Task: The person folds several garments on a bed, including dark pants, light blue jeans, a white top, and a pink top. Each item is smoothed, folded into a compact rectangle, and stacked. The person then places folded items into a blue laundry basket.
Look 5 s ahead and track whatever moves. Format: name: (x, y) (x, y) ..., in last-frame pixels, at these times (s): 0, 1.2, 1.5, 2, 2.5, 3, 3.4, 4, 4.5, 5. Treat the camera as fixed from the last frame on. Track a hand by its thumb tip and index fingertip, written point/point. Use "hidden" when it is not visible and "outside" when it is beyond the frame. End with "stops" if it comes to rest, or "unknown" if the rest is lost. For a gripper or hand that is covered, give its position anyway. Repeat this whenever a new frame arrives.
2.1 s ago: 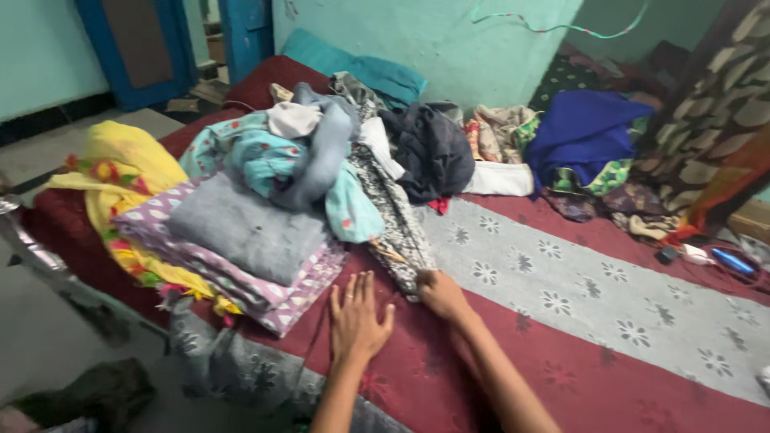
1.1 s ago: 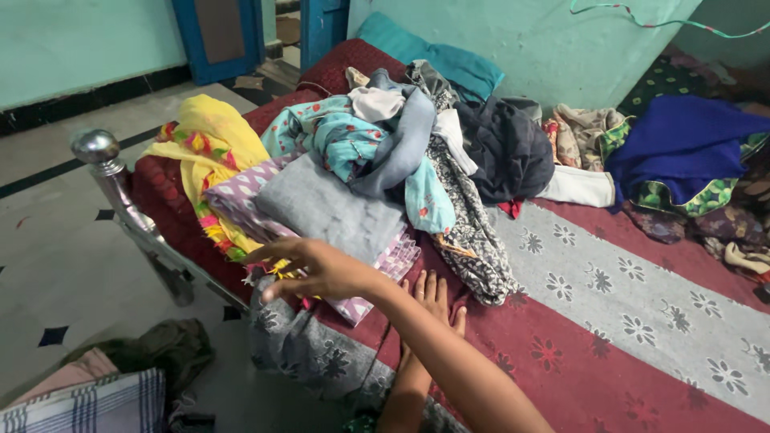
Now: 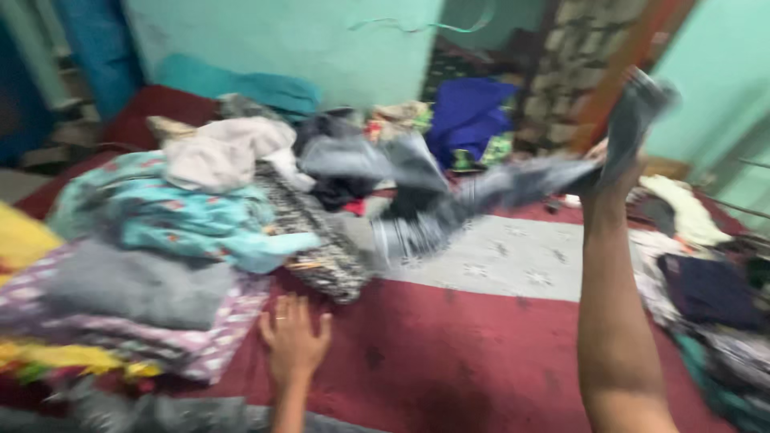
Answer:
light blue jeans: (493, 186) (496, 299) (532, 280) (515, 300) (512, 305) (474, 265) (459, 216) (467, 310) (468, 323) (459, 322)
left hand: (326, 313)/(300, 295) (465, 232)/(455, 224) (543, 259)/(557, 232) (486, 247)/(494, 214) (489, 255)/(470, 221) (440, 176)/(434, 147) (424, 154)/(425, 116) (382, 263)/(368, 240) (429, 315)/(427, 279) (431, 320)/(427, 287)
right hand: (549, 163)/(546, 155) (516, 343)/(505, 318) (475, 332)/(474, 312) (544, 287)/(534, 257) (512, 253)/(523, 232) (499, 351)/(497, 332) (542, 297)/(538, 276) (616, 324)/(620, 316) (622, 343)/(618, 351) (593, 348)/(596, 341)

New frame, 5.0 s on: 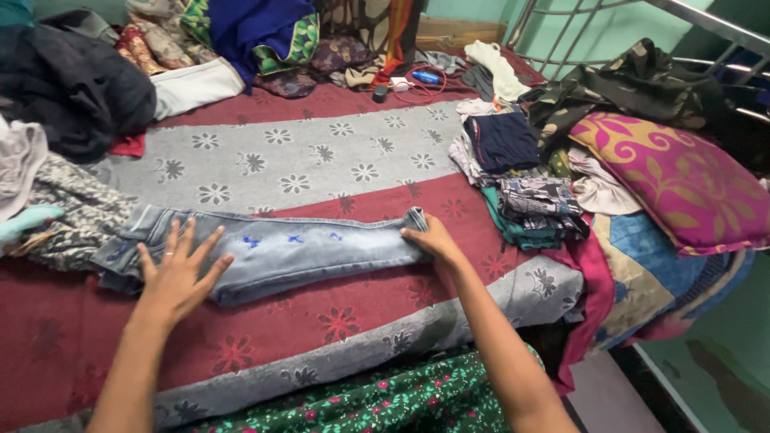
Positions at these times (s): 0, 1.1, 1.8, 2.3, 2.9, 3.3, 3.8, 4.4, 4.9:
light blue jeans: (267, 253) (294, 241) (296, 246) (291, 251) (300, 247) (258, 258) (265, 255) (266, 249) (313, 220)
left hand: (228, 263)/(220, 228) (280, 253)/(270, 218) (427, 265)/(410, 215) (438, 230)/(433, 216) (388, 256)/(369, 223) (379, 295)/(367, 268) (240, 273)/(239, 274) (191, 249)/(195, 268) (321, 248)/(286, 219)
right hand: (404, 230)/(409, 222) (301, 244)/(303, 215) (494, 214)/(483, 199) (517, 243)/(488, 224) (450, 225)/(435, 204) (284, 253)/(291, 222) (295, 275)/(303, 233) (298, 265)/(301, 231) (309, 276)/(305, 242)

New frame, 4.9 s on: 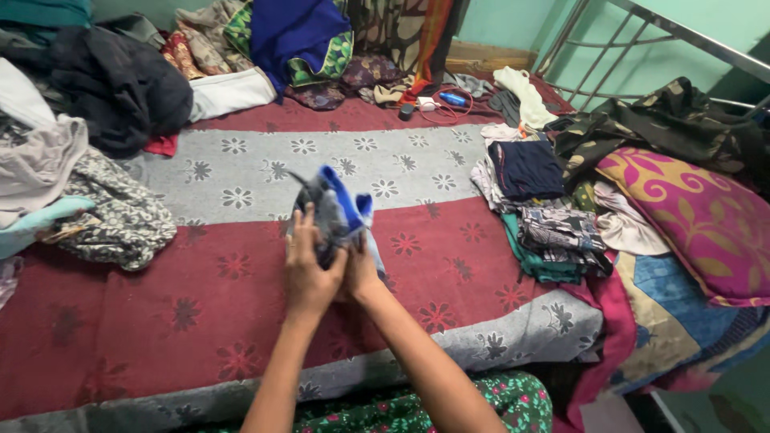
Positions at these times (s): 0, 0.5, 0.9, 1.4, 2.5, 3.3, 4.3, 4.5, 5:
light blue jeans: (334, 223) (346, 242) (351, 244) (347, 237) (351, 252) (555, 164) stops
small off-white shorts: (36, 166) (36, 166) (36, 166) (36, 166) (36, 166) (36, 166) (36, 166) (36, 166) outside
left hand: (342, 250)/(311, 218) (376, 252)/(369, 232) (373, 248)/(374, 217) (371, 250)/(364, 226) (306, 252)/(292, 235) (492, 262)/(490, 227) (217, 270)/(185, 243) (173, 280)/(140, 255) (175, 277)/(138, 253)
right hand: (325, 277)/(324, 243) (318, 291)/(314, 267) (346, 334)/(332, 302) (365, 218)/(361, 201) (368, 235)/(371, 237) (544, 205)/(551, 161) (312, 250)/(329, 223) (217, 229)/(219, 198) (30, 184)/(9, 158)

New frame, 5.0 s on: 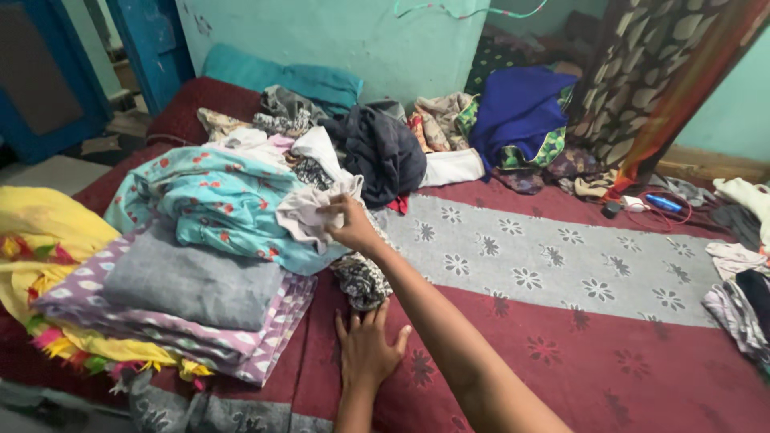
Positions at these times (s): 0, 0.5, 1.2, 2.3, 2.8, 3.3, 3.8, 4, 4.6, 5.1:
small off-white shorts: (315, 209) (499, 230) (529, 299) (519, 327) (504, 332) (502, 339) (505, 257) (493, 316) (485, 323) (485, 331)
left hand: (407, 327)/(383, 297) (403, 329)/(383, 300) (490, 315)/(479, 315) (558, 399)/(559, 389) (498, 363)/(507, 369) (502, 348)/(471, 342) (462, 287)/(476, 270) (454, 334)/(477, 322) (471, 333)/(468, 299) (478, 343)/(466, 295)
right hand: (326, 225)/(322, 205) (546, 202)/(523, 163) (555, 382)/(546, 360) (647, 389)/(634, 381) (521, 268)/(511, 271) (513, 278)/(500, 269) (619, 270)/(616, 262) (605, 371)/(601, 359) (552, 298)/(558, 286) (520, 287)/(518, 259)

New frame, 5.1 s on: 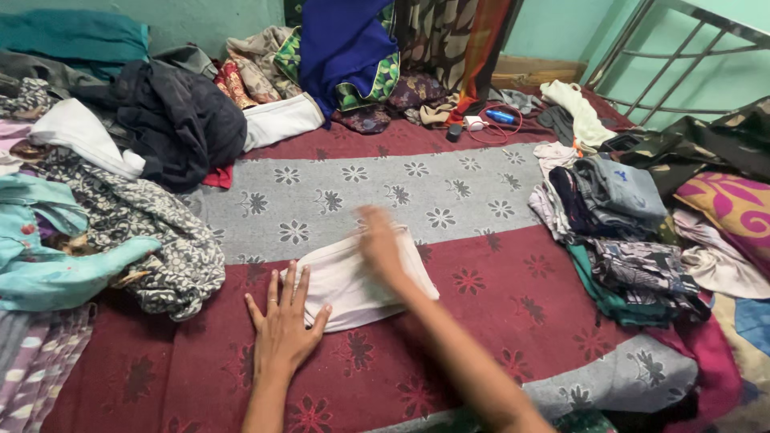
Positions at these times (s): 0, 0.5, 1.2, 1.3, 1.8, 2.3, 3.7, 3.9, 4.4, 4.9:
small off-white shorts: (361, 279) (351, 279) (395, 258) (395, 254) (394, 260) (387, 254) (474, 251) (624, 241) (658, 260) (661, 266)
left hand: (328, 309)/(306, 264) (336, 316)/(297, 267) (381, 240)/(351, 235) (426, 243)/(399, 228) (421, 272)/(406, 241) (416, 281)/(403, 254) (515, 232)/(497, 239) (594, 277)/(571, 255) (596, 333)/(581, 294) (517, 338)/(507, 301)
right hand: (367, 235)/(359, 208) (374, 266)/(377, 236) (361, 326)/(371, 292) (366, 325)/(376, 292) (373, 325)/(371, 292) (410, 262)/(403, 242) (503, 257)/(493, 245) (658, 262)/(669, 247) (635, 301)/(656, 265) (498, 291)/(497, 264)

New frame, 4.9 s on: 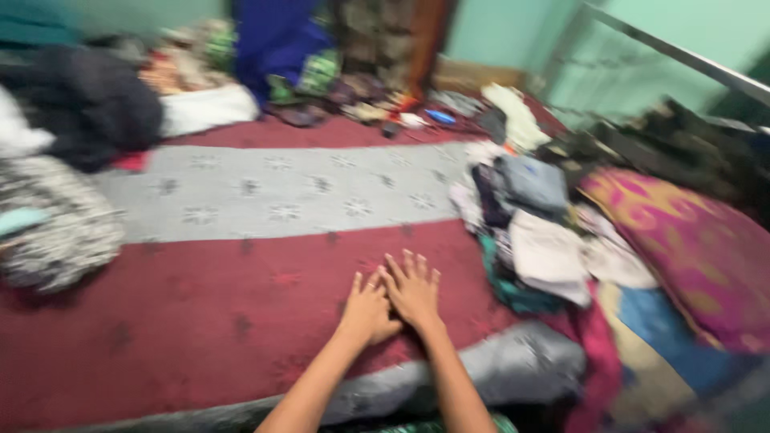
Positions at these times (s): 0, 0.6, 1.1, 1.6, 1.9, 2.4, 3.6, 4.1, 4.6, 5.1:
black-and-white patterned garment: (58, 226) (58, 226) (23, 204) (209, 171) (293, 235) (288, 237) (440, 195) (411, 232) stops
white camisole top: hidden outside outside outside outside outside (210, 243) (329, 218) (303, 260) (265, 108)
light pink top: hidden outside outside outside outside (111, 263) (194, 279) (42, 238) outside outside
left hand: (400, 324)/(398, 290) (119, 297)/(92, 277) (66, 296)/(41, 276) (66, 290)/(25, 271) (81, 307)/(23, 265) (97, 289)/(46, 247) (191, 290)/(190, 258) (87, 250)/outside (262, 253)/(266, 230) (162, 134)/(166, 114)
right hand: (385, 280)/(390, 255) (255, 281)/(274, 247) (93, 245)/(109, 229) (357, 162)/(357, 145) (409, 198)/(419, 183) (298, 244)/(307, 233) (399, 173)/(406, 157) (368, 206)/(369, 202) (338, 224)/(339, 203) (375, 128)/(369, 124)

